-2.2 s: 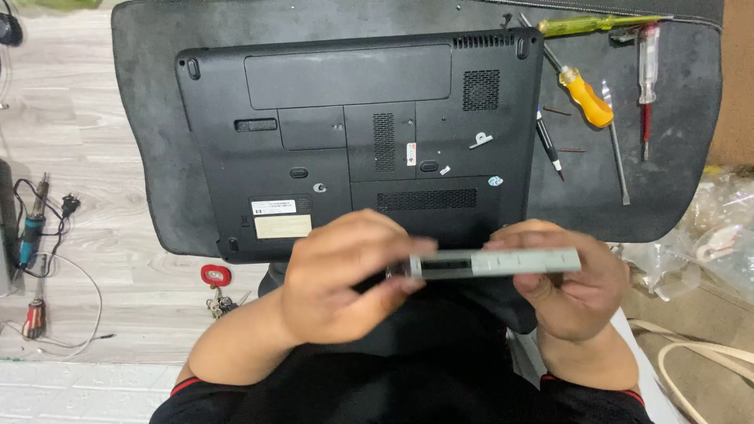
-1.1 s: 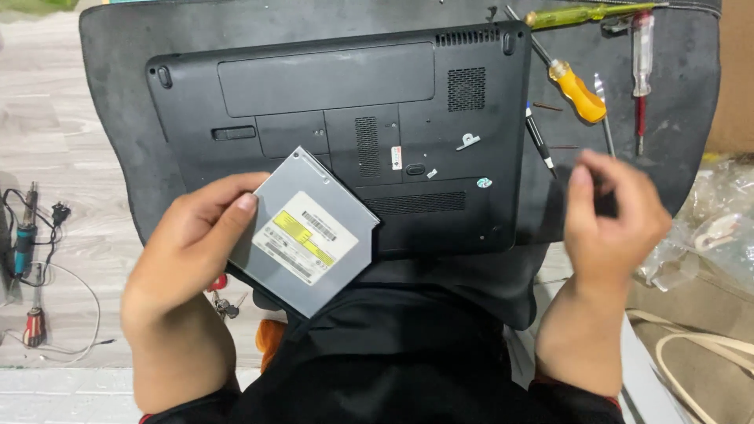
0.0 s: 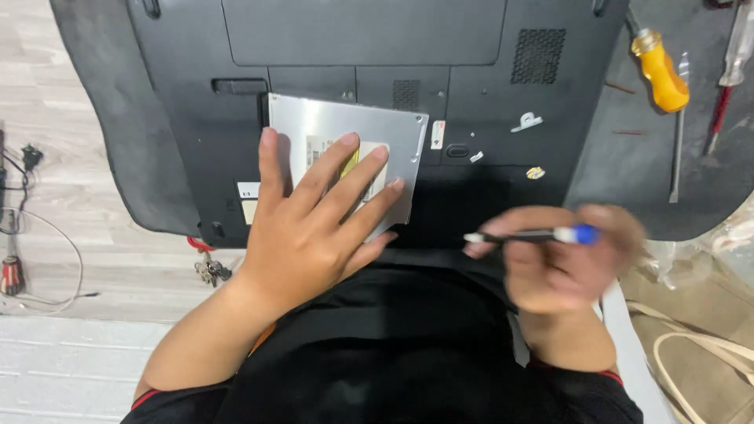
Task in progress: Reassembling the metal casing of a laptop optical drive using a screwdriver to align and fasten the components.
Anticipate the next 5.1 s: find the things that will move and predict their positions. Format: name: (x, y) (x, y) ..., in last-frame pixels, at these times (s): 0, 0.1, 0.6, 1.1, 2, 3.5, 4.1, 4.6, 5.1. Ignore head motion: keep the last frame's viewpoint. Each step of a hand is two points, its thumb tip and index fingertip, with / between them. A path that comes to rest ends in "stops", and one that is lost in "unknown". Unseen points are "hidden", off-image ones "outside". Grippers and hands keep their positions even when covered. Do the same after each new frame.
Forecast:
black precision screwdriver with blue cap: (528, 236) (484, 228) (448, 235) (440, 241) (417, 239) (406, 243) hidden hidden hidden
left hand: (402, 227)/(395, 184) (399, 222)/(392, 189) (400, 220)/(392, 202) (396, 219)/(392, 201) (400, 222)/(397, 198) (390, 218)/(391, 201) (378, 213)/(388, 197) (400, 224)/(429, 193) (412, 224)/(422, 231)
right hand: (567, 226)/(523, 230) (484, 237)/(538, 209) (455, 240)/(472, 233) (451, 246)/(458, 250) (432, 259)/(407, 256) (428, 268)/(419, 264) (379, 275)/(390, 277) (373, 276)/(360, 268) (425, 263)/(402, 258)

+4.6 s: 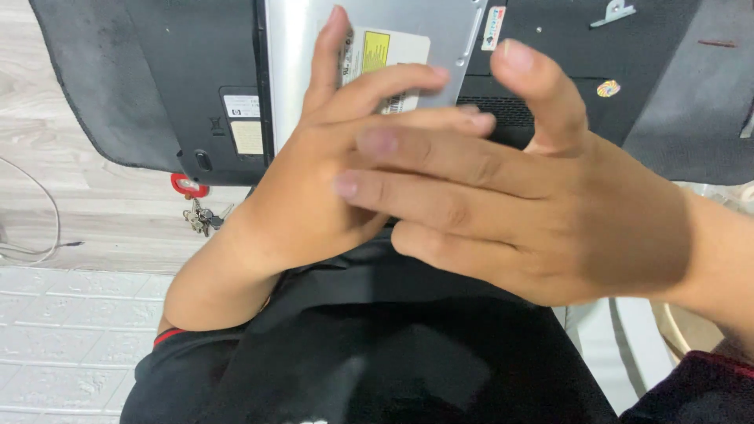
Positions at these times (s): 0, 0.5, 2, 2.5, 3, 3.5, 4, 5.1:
silver laptop optical drive: (365, 65) (373, 62) (361, 52) (363, 55) (360, 62) (349, 70) (331, 82) (333, 126)
black precision screwdriver with blue cap: hidden hidden (452, 167) (481, 157) (614, 118) (657, 54) (650, 60) (639, 80)
left hand: (438, 158)/(478, 116) (456, 156)/(465, 167) (416, 125)/(477, 147) (424, 155)/(443, 129) (451, 127)/(457, 112) (508, 101)/(537, 78) (501, 129)/(565, 39) (361, 226)/(284, 9)
right hand: (407, 222)/(388, 212) (479, 205)/(445, 198) (479, 206)/(437, 197) (549, 140)/(502, 170) (673, 120)/(708, 104) (719, 54)/(752, 35) (702, 61)/(738, 40) outside

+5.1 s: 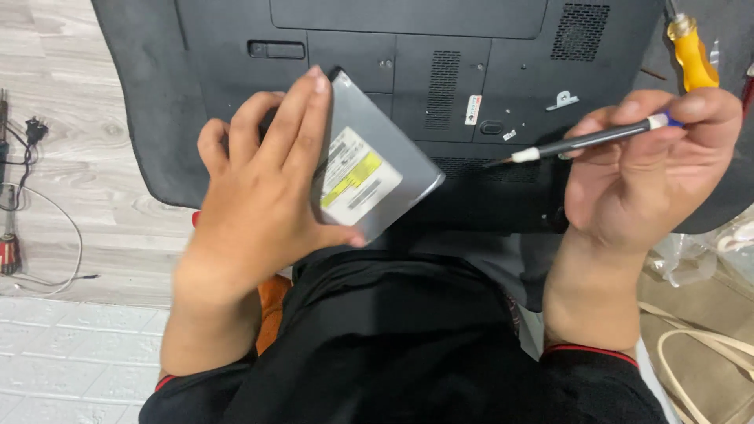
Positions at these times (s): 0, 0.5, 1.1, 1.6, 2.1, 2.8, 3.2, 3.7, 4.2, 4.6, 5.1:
silver laptop optical drive: (348, 171) (352, 170) (363, 172) (364, 171) (364, 169) (364, 169) (361, 174) (352, 176) (352, 177) (354, 173) (353, 171)
black precision screwdriver with blue cap: (587, 141) (442, 96) (457, 109) (459, 151) (457, 107) hidden hidden hidden hidden hidden (450, 106)
left hand: (367, 255)/(317, 87) (402, 215)/(346, 87) (427, 151)/(398, 94) (425, 150)/(401, 94) (428, 148)/(400, 90) (424, 146)/(401, 89) (393, 131)/(408, 114) (400, 90)/(410, 129) (423, 100)/(427, 120) (405, 94)/(428, 118) (428, 85)/(441, 80)
right hand: (667, 119)/(680, 112) (484, 77)/(495, 77) (497, 98)/(499, 108) (462, 142)/(439, 131) (449, 124)/(511, 100) (466, 106)/(483, 155) (413, 108)/(417, 119) (427, 131)/(449, 152) (428, 156)/(410, 143) (433, 122)/(422, 121) (460, 92)/(440, 65)

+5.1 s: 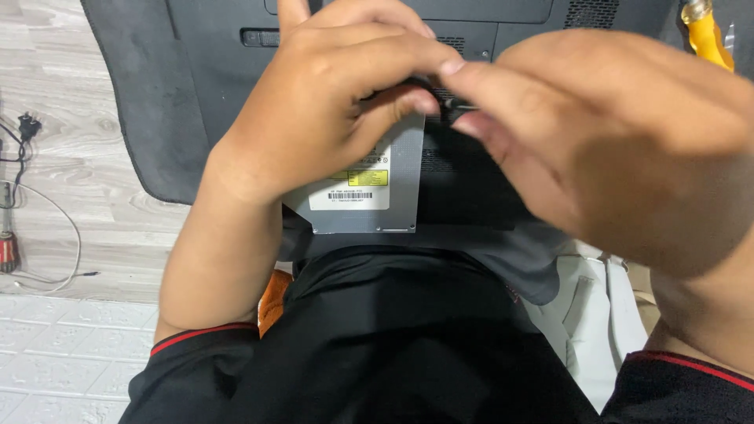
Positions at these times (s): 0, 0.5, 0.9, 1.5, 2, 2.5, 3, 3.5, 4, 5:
silver laptop optical drive: (356, 172) (353, 180) (353, 180) (353, 180) (353, 167) (359, 171) (423, 249) (417, 273) (415, 291) (426, 302)
black precision screwdriver with blue cap: (459, 106) (641, 117) outside (710, 155) (713, 189) (721, 134) stops
left hand: (435, 83)/(450, 78) (469, 131)/(476, 96) (539, 136)/(514, 141) (518, 91)/(523, 89) (371, 242)/(389, 125) (389, 258)/(403, 127) (441, 351)/(475, 223) (449, 400)/(467, 268) (459, 393)/(452, 281) (474, 408)/(450, 303)
right hand: (471, 91)/(450, 63) (636, 124)/(663, 85) (700, 172)/(717, 154) (677, 139)/(682, 125) (720, 149)/(725, 125) (683, 115)/(693, 84) (443, 287)/(463, 283) (448, 300)/(457, 225) (416, 282)/(453, 321) (431, 404)/(452, 344)

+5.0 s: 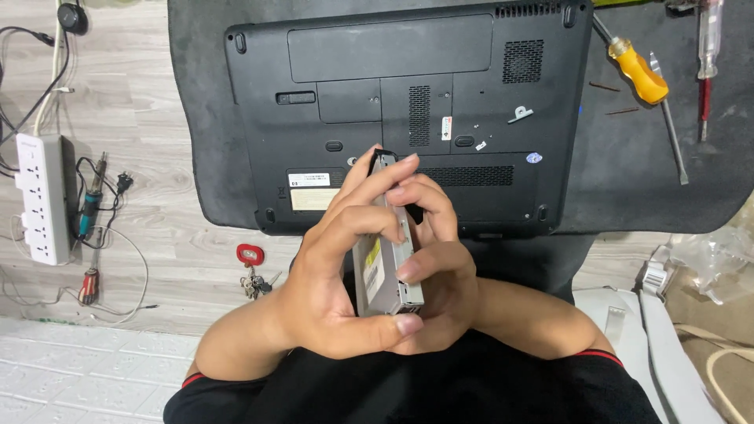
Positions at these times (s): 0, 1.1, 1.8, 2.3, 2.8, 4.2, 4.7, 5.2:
silver laptop optical drive: (386, 247) (441, 228) (428, 244) (427, 267) (414, 331) (419, 348) (445, 330) (439, 316)
left hand: (416, 316)/(399, 242) (454, 331)/(490, 200) (446, 372)/(453, 186) (453, 392)/(462, 223) (449, 357)/(439, 285) (432, 358)/(427, 327) (441, 328)/(444, 297) (406, 328)/(411, 264)
right hand: (398, 339)/(407, 280) (493, 332)/(446, 144) (424, 343)/(418, 174) (423, 345)/(429, 199) (420, 382)/(430, 275) (421, 368)/(427, 313) (468, 321)/(433, 284) (455, 298)/(421, 287)

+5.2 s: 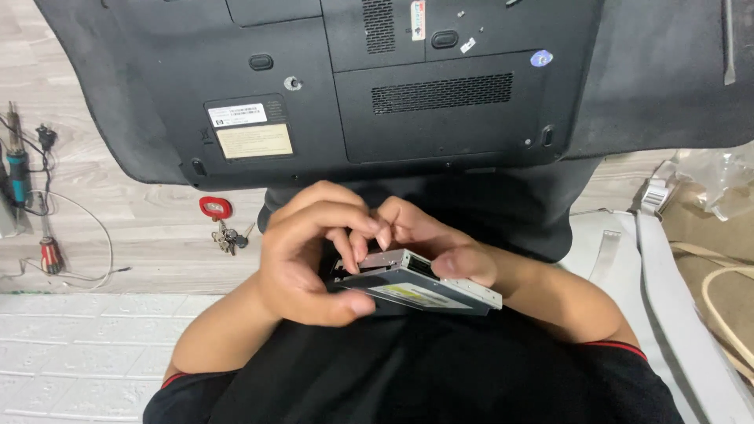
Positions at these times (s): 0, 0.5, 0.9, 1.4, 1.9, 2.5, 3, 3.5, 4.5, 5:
silver laptop optical drive: (412, 285) (407, 308) (395, 303) (405, 281) (401, 263) (405, 261) (404, 256) (402, 257) (356, 277) (347, 314)
left hand: (370, 306)/(373, 222) (332, 329)/(431, 237) (355, 374)/(433, 241) (395, 355)/(445, 221) (385, 327)/(416, 215) (402, 323)/(417, 206) (396, 318)/(409, 207) (390, 318)/(407, 211) (280, 268)/(419, 264) (268, 331)/(419, 304)
right hand: (431, 264)/(390, 248) (413, 308)/(409, 294) (453, 316)/(417, 301) (409, 321)/(422, 305) (403, 313)/(409, 278) (395, 322)/(421, 290) (387, 317)/(408, 285) (382, 319)/(409, 293) (438, 287)/(448, 272) (434, 330)/(430, 309)

